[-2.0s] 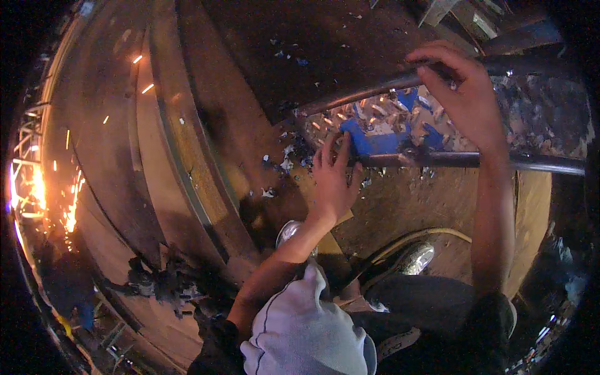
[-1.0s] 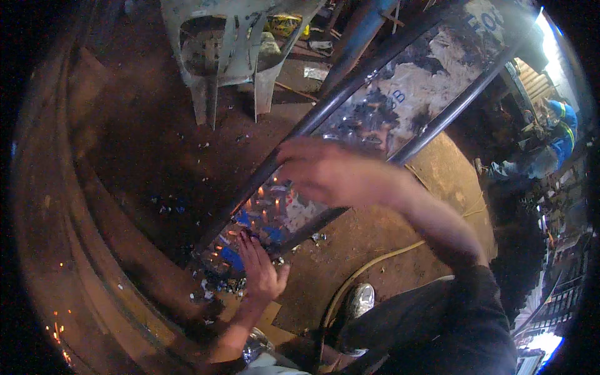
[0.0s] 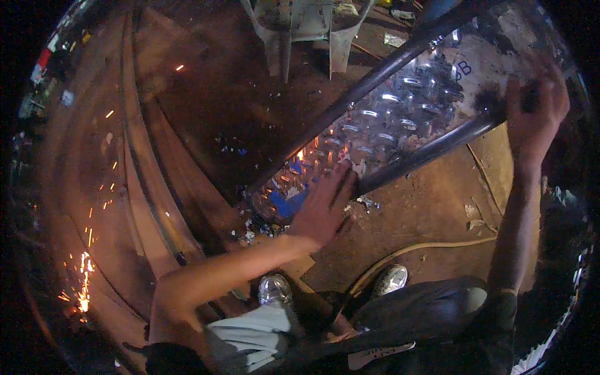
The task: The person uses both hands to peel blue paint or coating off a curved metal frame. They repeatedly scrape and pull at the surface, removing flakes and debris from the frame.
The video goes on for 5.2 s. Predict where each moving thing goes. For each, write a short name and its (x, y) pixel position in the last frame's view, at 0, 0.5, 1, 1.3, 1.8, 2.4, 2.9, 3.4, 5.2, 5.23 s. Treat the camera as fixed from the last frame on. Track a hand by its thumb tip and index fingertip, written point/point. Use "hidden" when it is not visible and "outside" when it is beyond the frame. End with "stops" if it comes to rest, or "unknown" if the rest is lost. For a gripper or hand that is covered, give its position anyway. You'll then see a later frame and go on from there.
left hand: (345, 215)/(351, 174) (342, 203)/(334, 156) (356, 211)/(338, 159) (357, 212)/(336, 160) (355, 211)/(339, 162) (351, 213)/(347, 170) (350, 211)/(346, 172) (351, 213)/(344, 172) (340, 213)/(332, 178) (340, 213)/(331, 178)
right hand: (519, 73)/(527, 52) (357, 163)/(344, 144) (361, 171)/(352, 151) (371, 165)/(358, 143) (367, 171)/(354, 149) (372, 159)/(356, 145) (370, 169)/(350, 150) (369, 161)/(352, 147) (367, 164)/(355, 155) (367, 164)/(355, 155)

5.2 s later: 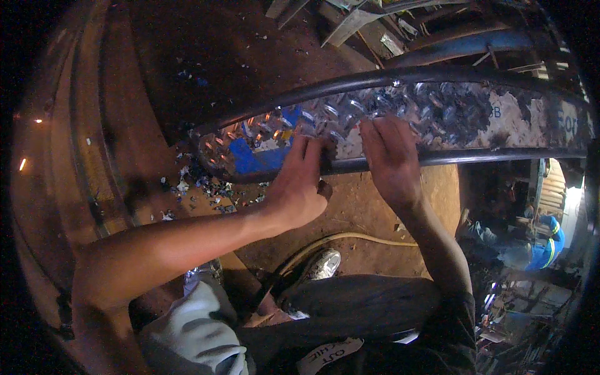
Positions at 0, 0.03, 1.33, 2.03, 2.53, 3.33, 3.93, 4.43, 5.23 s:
left hand: (320, 182)/(327, 141) (320, 182)/(326, 141) (326, 176)/(328, 137) (339, 182)/(336, 134) (330, 171)/(326, 132) (327, 167)/(325, 130) (325, 166)/(326, 129) (329, 147)/(323, 118) (328, 142)/(329, 116)
right hand: (368, 140)/(366, 126) (367, 139)/(365, 126) (363, 130)/(368, 123) (372, 140)/(372, 134) (355, 128)/(356, 120) (359, 134)/(360, 119) (348, 127)/(353, 111) (367, 120)/(369, 112) (352, 131)/(356, 120)

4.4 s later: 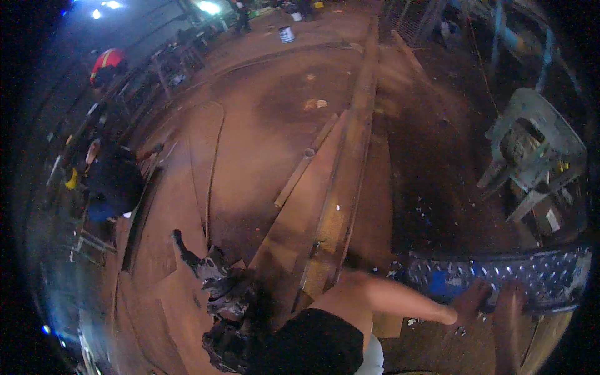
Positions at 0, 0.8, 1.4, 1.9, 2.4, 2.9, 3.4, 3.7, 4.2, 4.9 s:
left hand: (481, 302)/(486, 280) (482, 299)/(490, 280) (480, 285)/(486, 274) (489, 289)/(501, 281) (481, 288)/(498, 285) (482, 283)/(492, 280) (483, 289)/(491, 279) (479, 293)/(487, 282) stops
right hand: (510, 284)/(514, 280) (499, 293)/(505, 286) (469, 331)/(470, 327) (471, 337)/(475, 333) (468, 335)/(472, 334) (485, 325)/(488, 319) (510, 288)/(511, 280) (508, 287)/(509, 282) (505, 297)/(507, 281) (511, 296)/(512, 279)

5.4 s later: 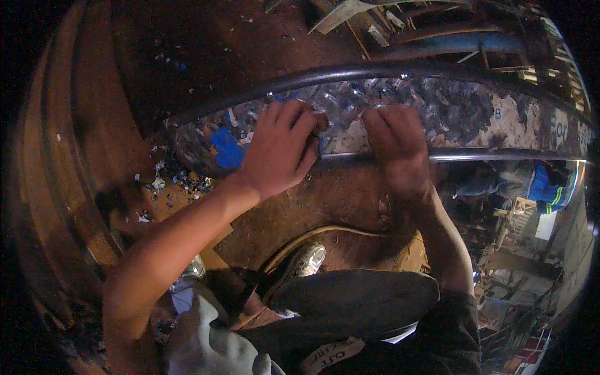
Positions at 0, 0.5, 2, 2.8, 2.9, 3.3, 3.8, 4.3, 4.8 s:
small scrap of whitish coating: hidden hidden hidden hidden (357, 116) (365, 119) (380, 125) hidden hidden
right hand: (375, 146)/(366, 114) (374, 124)/(372, 112) (372, 129)/(371, 115) (371, 130)/(367, 117) (375, 130)/(368, 115) (380, 133)/(372, 115) (385, 133)/(381, 112) (374, 140)/(371, 129) (361, 136)/(367, 110)

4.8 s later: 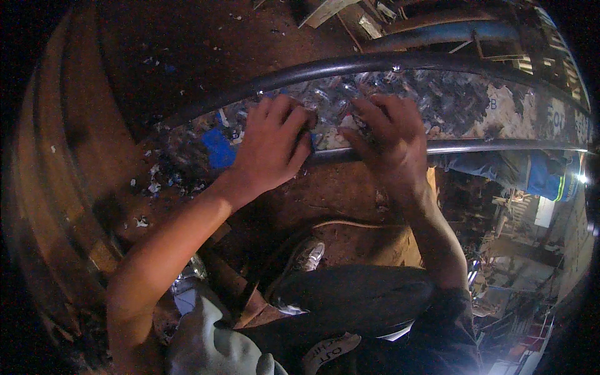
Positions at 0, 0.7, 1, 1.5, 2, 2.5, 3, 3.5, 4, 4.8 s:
left hand: (301, 140)/(305, 117) (302, 138)/(306, 118) (302, 138)/(308, 117) (303, 138)/(303, 113) (301, 132)/(302, 114) (287, 116)/(289, 102) (281, 115)/(285, 99) (280, 112)/(284, 97) stops
right hand: (354, 131)/(359, 104) (360, 129)/(357, 121) (364, 125)/(360, 111) (353, 127)/(354, 112) (351, 124)/(357, 113) (357, 130)/(356, 121) (353, 124)/(353, 116) (358, 128)/(359, 114) (349, 129)/(350, 118) (349, 128)/(347, 119)

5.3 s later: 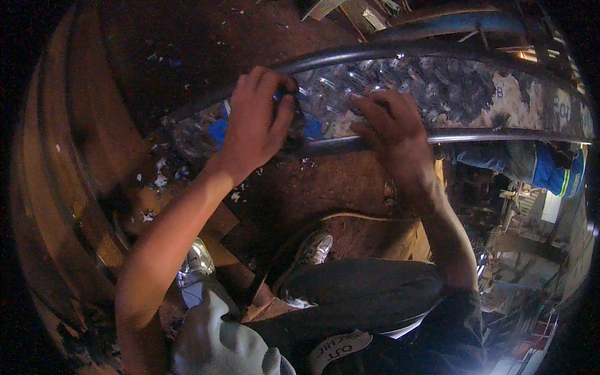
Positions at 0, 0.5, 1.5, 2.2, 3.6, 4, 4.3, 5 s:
right hand: (366, 122)/(360, 108) (353, 124)/(354, 113) (361, 129)/(355, 113) (371, 128)/(364, 106) (364, 129)/(352, 111) (357, 127)/(351, 107) (368, 123)/(359, 104) (371, 126)/(358, 111)

